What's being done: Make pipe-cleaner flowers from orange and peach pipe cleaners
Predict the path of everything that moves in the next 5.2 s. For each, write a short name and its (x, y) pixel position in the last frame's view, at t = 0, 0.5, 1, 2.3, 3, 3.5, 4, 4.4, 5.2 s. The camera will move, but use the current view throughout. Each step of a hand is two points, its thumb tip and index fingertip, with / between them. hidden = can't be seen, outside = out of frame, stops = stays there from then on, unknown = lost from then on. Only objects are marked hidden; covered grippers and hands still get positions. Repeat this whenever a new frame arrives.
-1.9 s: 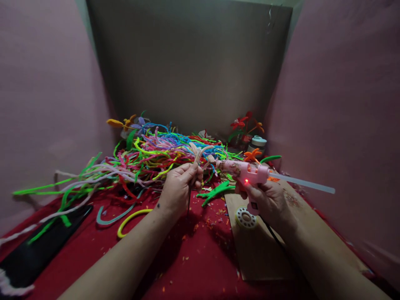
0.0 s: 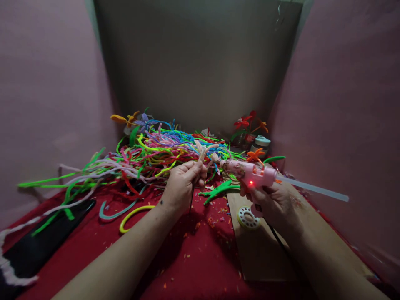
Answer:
pink hot glue gun: (254, 178) (254, 177) (255, 177) (256, 178) (255, 177) (255, 177) (255, 178) (285, 198) (306, 211)
peach pipe-cleaner flower on a stem: (201, 157) (201, 157) (200, 158) (201, 157) (200, 157) (200, 157) (197, 154) (200, 155) (211, 158)
peach pipe-cleaner petal: (214, 158) (214, 159) (213, 160) (214, 159) (214, 159) (214, 159) (212, 157) (215, 158) (227, 163)
left hand: (205, 162)/(206, 171) (205, 162)/(205, 171) (204, 162)/(204, 171) (204, 163)/(205, 170) (204, 164)/(205, 171) (205, 163)/(205, 171) (201, 162)/(202, 169) (202, 162)/(204, 169) (212, 169)/(214, 175)
right hand: (247, 185)/(244, 195) (249, 185)/(247, 197) (249, 185)/(245, 196) (249, 186)/(247, 197) (249, 186)/(247, 197) (249, 187)/(246, 195) (251, 187)/(242, 182) (292, 210)/(287, 190) (228, 177)/(223, 176)

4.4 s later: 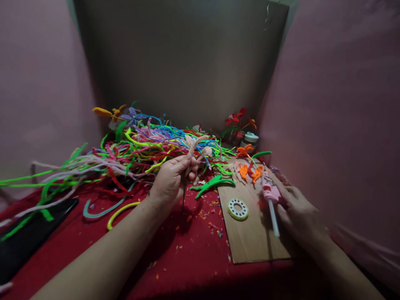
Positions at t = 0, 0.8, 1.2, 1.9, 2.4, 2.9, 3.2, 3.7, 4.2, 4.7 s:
pink hot glue gun: (270, 189) (288, 200) stops
peach pipe-cleaner flower on a stem: (191, 150) (202, 152) (205, 153) (212, 157) (214, 158) (213, 161) (215, 162) (218, 162) (223, 167) (203, 150)
peach pipe-cleaner petal: (206, 152) (218, 157) (225, 155) (224, 158) (226, 157) (225, 158) hidden hidden hidden hidden
left hand: (193, 157)/(195, 164) (203, 163)/(205, 169) (209, 164)/(211, 173) (214, 170)/(213, 181) (217, 174)/(213, 185) (216, 176)/(211, 187) (218, 180)/(214, 191) (217, 175)/(219, 181) (225, 183)/(221, 186) (208, 163)/(203, 168)
right hand: (276, 199)/(272, 182) (218, 170)/(214, 170) (217, 165)/(218, 168) (214, 166)/(216, 173) (214, 166)/(218, 171) (213, 168)/(214, 172) (216, 171)/(214, 178) (217, 173)/(220, 183) (220, 178)/(220, 185) (247, 161)/(241, 161)

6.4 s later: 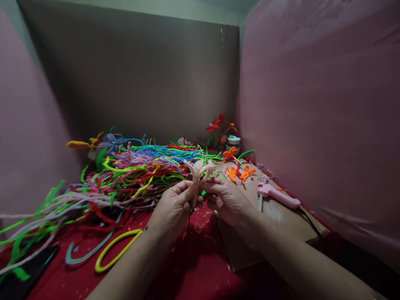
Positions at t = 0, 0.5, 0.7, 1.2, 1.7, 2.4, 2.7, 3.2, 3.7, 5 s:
pink hot glue gun: (274, 194) (274, 194) (274, 194) (268, 188) (263, 170) (217, 173) (218, 173) stops
peach pipe-cleaner flower on a stem: (196, 174) (199, 175) (194, 171) (192, 172) (186, 167) (169, 162) stops
peach pipe-cleaner petal: (209, 171) (212, 174) (207, 172) (206, 173) (201, 167) (184, 159) (185, 160) stops
left hand: (200, 182)/(204, 187) (202, 184)/(205, 187) (199, 183)/(200, 186) (196, 184)/(195, 184) (188, 180)/(190, 178) (173, 173)/(175, 172) (175, 174)/(176, 172) stops
right hand: (201, 187)/(201, 183) (211, 176)/(212, 180) (230, 183)/(227, 180) (271, 192)/(269, 187) (260, 176)/(251, 178) (216, 181)/(219, 196) (218, 181)/(217, 194) (218, 180)/(218, 195) (219, 182)/(219, 196) (220, 182)/(223, 199)

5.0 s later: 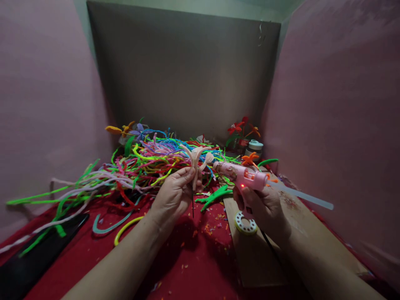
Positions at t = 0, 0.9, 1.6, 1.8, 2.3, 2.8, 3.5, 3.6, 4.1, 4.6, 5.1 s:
pink hot glue gun: (246, 179) (283, 201) (293, 210) stops
peach pipe-cleaner flower on a stem: (194, 157) (197, 159) (206, 161) (208, 164) (210, 164) (212, 164) (215, 167) (216, 167) (218, 174) (225, 179) (225, 174)
peach pipe-cleaner petal: (208, 159) (210, 159) (224, 163) (226, 164) (230, 169) (224, 165) (226, 166) (227, 167) hidden hidden hidden
left hand: (197, 170)/(198, 170) (199, 171)/(200, 170) (209, 177)/(213, 176) (212, 179)/(216, 177) (210, 175)/(210, 183) (213, 179)/(212, 186) (215, 183)/(211, 192) (214, 184)/(211, 193) (219, 195)/(217, 197) (224, 206)/(226, 212) (225, 194)/(222, 199)
right hand: (242, 186)/(242, 205) (282, 206)/(283, 187) (236, 189)/(229, 187) (218, 176)/(216, 180) (220, 182)/(221, 184) (215, 179)/(216, 181) (214, 181)/(220, 182) (213, 181)/(215, 184) (215, 188)/(219, 194) (222, 194)/(224, 206) (222, 185)/(221, 192)

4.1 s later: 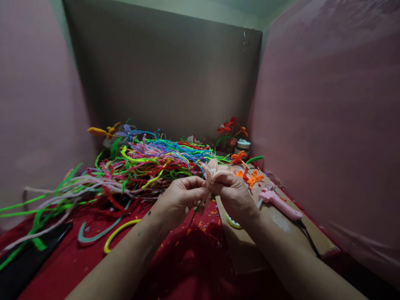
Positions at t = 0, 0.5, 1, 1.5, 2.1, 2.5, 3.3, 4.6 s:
peach pipe-cleaner flower on a stem: (210, 172) (216, 177) (216, 172) stops
left hand: (211, 192)/(209, 194) (216, 202)/(218, 208) (217, 191)/(214, 196) (213, 185)/(209, 191) (215, 188)/(208, 192) (213, 186)/(210, 190) (213, 183)/(208, 191) (214, 185)/(212, 188)
right hand: (207, 186)/(211, 191) (214, 191)/(216, 202) (214, 182)/(213, 189) (209, 185)/(211, 188) (210, 184)/(213, 186) (213, 182)/(214, 184) (212, 181)/(209, 190) (212, 181)/(214, 191)

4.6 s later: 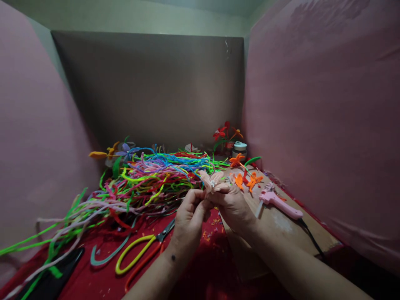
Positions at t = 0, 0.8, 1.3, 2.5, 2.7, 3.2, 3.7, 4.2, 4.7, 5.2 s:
pink hot glue gun: (277, 202) (277, 202) (277, 202) (277, 202) (277, 202) (277, 202) (277, 202) (277, 202) (267, 198) (272, 197)
peach pipe-cleaner flower on a stem: (211, 182) (198, 175) (192, 174) (190, 173) (191, 173) (190, 173) (193, 177) (204, 182) (208, 182) (204, 180)
peach pipe-cleaner petal: hidden hidden hidden (233, 183) (233, 183) (231, 180) (217, 178) (218, 186) (218, 186) (214, 184)
left hand: (211, 198)/(209, 201) (202, 192)/(201, 194) (197, 189)/(196, 193) (195, 189)/(195, 189) (196, 189)/(196, 189) (195, 189)/(196, 189) (201, 192)/(201, 189) (210, 196)/(212, 197) (211, 197)/(212, 205) (207, 194)/(209, 198)
right hand: (208, 195)/(212, 204) (223, 176)/(219, 174) (230, 185)/(232, 182) (237, 182)/(235, 183) (240, 181)/(237, 182) (234, 184)/(234, 184) (216, 192)/(220, 195) (216, 190)/(217, 193) (265, 201)/(261, 194) (277, 203)/(275, 190)

